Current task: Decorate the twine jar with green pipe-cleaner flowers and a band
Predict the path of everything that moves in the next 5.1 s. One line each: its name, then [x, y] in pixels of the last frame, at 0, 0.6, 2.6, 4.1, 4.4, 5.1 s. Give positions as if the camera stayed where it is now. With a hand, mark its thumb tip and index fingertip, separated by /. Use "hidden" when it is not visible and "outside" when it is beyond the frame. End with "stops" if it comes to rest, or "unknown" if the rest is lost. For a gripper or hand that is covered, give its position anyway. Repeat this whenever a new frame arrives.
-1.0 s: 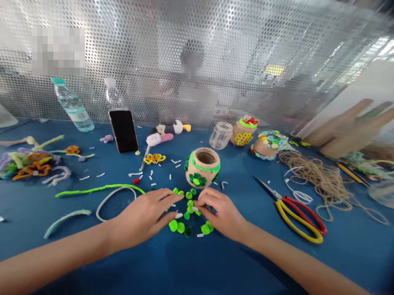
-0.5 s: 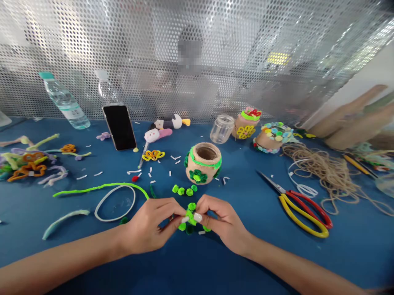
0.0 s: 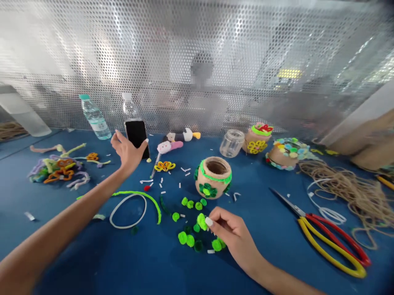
bright green pipe-cleaner flower: [203, 222] [203, 223] [195, 225] [182, 266] [181, 256] [165, 256]
short pale teal pipe cleaner: [98, 217] hidden [96, 225] [141, 185] stops
left hand: [149, 143]/[119, 130] [149, 139]/[123, 125] [95, 222]/[96, 221] unknown
right hand: [207, 218]/[214, 232] [207, 218]/[213, 231] [199, 216]/[203, 225] [189, 256]/[186, 271] [189, 253]/[188, 264] [139, 156]/[146, 149]

